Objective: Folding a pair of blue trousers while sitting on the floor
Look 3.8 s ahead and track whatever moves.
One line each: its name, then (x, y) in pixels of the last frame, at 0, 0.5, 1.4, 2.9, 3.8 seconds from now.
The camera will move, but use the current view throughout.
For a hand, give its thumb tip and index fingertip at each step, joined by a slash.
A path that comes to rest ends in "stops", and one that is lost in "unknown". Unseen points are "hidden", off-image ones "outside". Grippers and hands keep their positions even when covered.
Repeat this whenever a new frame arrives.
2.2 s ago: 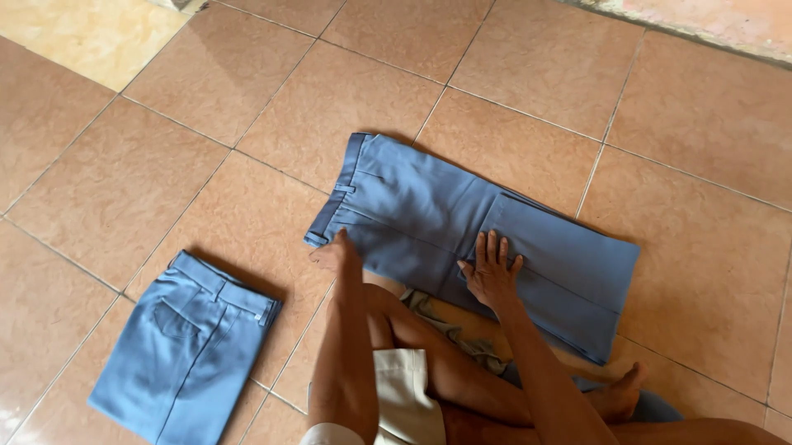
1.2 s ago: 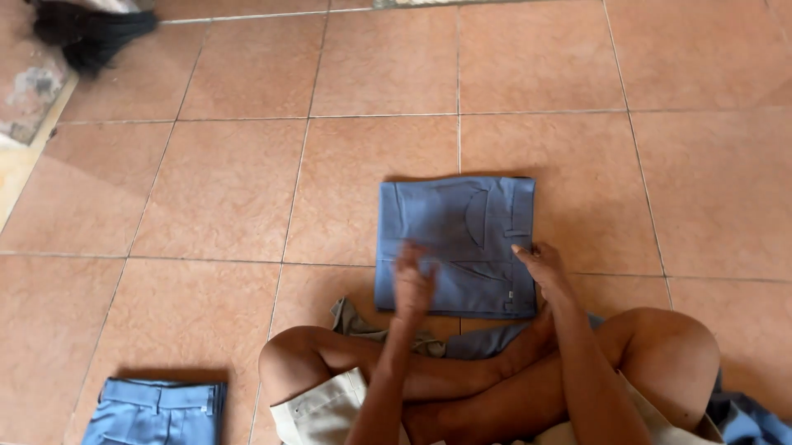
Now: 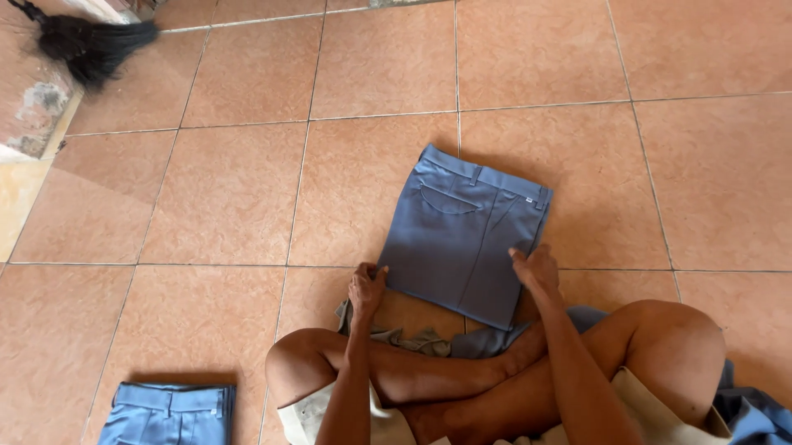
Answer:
blue trousers: (465, 237) (464, 234) (464, 232) (464, 231) (428, 247)
left hand: (385, 269)/(373, 269) (403, 298)/(395, 300) (408, 305)/(403, 311) (414, 306)/(410, 315) (376, 262)/(349, 250)
right hand: (519, 252)/(540, 250) (526, 239)/(536, 242) (540, 284)/(548, 285) (531, 208)/(541, 207) (475, 233)/(485, 221)

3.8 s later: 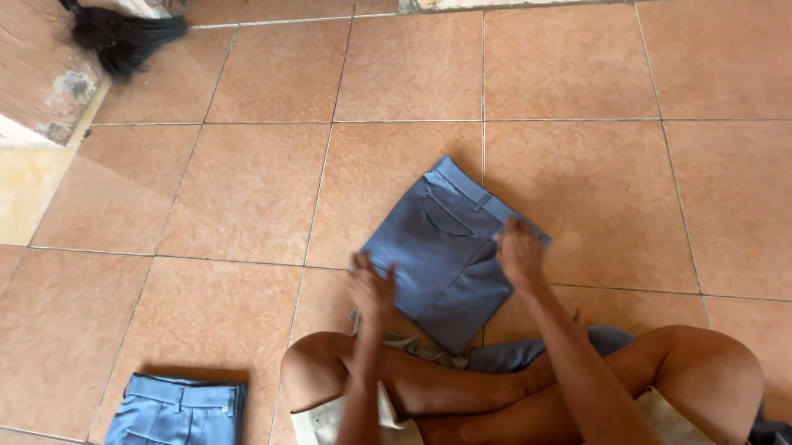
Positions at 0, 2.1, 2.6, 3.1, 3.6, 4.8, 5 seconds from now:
blue trousers: (448, 253) (306, 419) outside (158, 405) stops
left hand: (395, 265)/(368, 250) outside outside (272, 413)/(225, 423) (470, 330)/(463, 329) (477, 345)/(471, 334) (477, 346)/(469, 335)

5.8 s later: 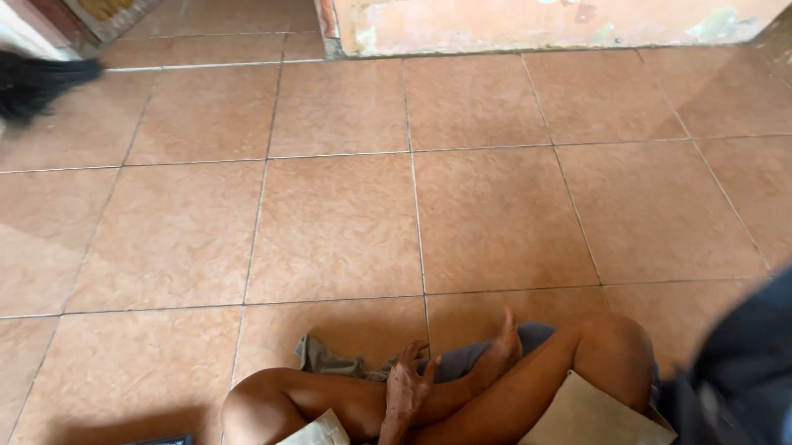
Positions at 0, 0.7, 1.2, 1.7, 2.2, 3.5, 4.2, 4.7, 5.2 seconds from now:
blue trousers: hidden (564, 317) (573, 315) (484, 233) (375, 265) (349, 286) (362, 298) stops
left hand: (437, 361)/(426, 345) (485, 315)/(444, 287) (629, 301)/(608, 301) (367, 179)/(376, 205) (372, 286)/(348, 255) (331, 335)/(336, 315) (468, 422)/(454, 370) (457, 426)/(451, 385) (439, 408)/(435, 385)

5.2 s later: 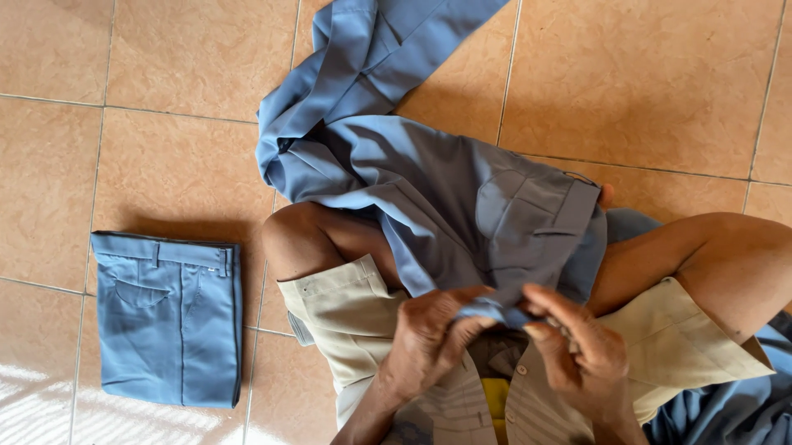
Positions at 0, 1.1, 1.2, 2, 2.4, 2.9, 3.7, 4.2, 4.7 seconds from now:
blue trousers: (402, 173) (416, 183) (410, 180) (407, 188) (403, 187) (393, 166) (565, 24) (515, 102) (527, 95)
left hand: (489, 321)/(488, 293) (550, 342)/(548, 294) (544, 337)/(543, 296) (520, 335)/(539, 304) (525, 351)/(536, 303) (659, 214)/(673, 173) (240, 101)/(238, 104) (299, 156)/(285, 164) (310, 152)/(304, 156)
right hand: (534, 326)/(541, 289) (546, 372)/(535, 360) (535, 389)/(530, 362) (549, 361)/(566, 339) (550, 342)/(565, 328) (395, 288)/(381, 244) (724, 94)/(760, 83) (614, 129)/(618, 135) (446, 155)/(447, 121)

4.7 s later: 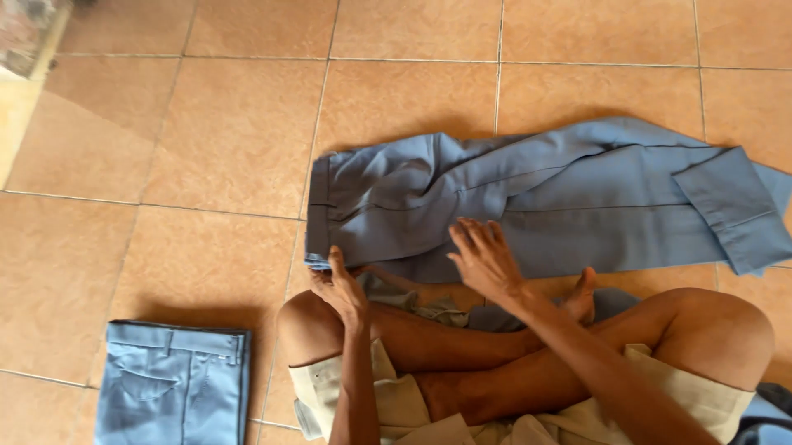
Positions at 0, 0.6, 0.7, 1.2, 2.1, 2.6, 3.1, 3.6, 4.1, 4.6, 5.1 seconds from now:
blue trousers: (520, 204) (471, 243) (470, 248) (414, 257) (486, 149) (428, 219) (436, 222) (431, 218) (415, 227) (411, 225) (404, 216)
left hand: (331, 249)/(324, 251) (216, 270)/(235, 300) (210, 259)/(215, 272) (107, 252)/(131, 243) (144, 178)/(152, 163) (305, 238)/(297, 232) (389, 247)/(371, 228) (433, 244)/(390, 210) (302, 258)/(299, 253) (357, 248)/(352, 243) (377, 247)/(336, 240)
right hand: (452, 252)/(452, 224) (579, 232)/(573, 207) (580, 249)/(579, 232) (486, 304)/(493, 282) outside (548, 250)/(540, 238) (599, 220)/(624, 179) (608, 195)/(606, 187) (642, 234)/(664, 223) (697, 200)/(711, 173) (601, 202)/(621, 157)

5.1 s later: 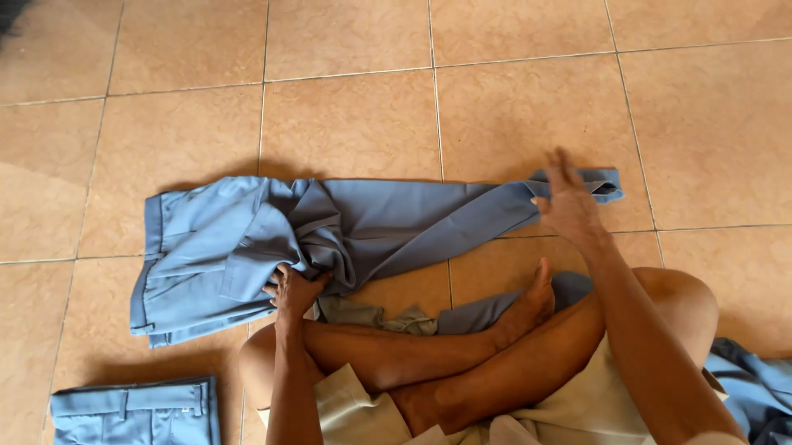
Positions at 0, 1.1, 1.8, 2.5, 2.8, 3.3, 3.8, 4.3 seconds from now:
blue trousers: (353, 237) (374, 228) (348, 244) (360, 238) (368, 234) (376, 228) (378, 231) (374, 234)
left hand: (331, 271)/(290, 269) (229, 247)/(231, 247) (461, 293)/(455, 252) (320, 278)/(300, 274) (323, 277)/(302, 270) (315, 276)/(294, 266) (317, 276)/(296, 266) (357, 220)/(355, 200)
right hand: (538, 200)/(548, 156) (522, 241)/(532, 233) (548, 194)/(527, 217) (571, 202)/(566, 191) (584, 191)/(591, 185) (563, 214)/(584, 206) (588, 221)/(603, 206) (578, 221)/(601, 217)

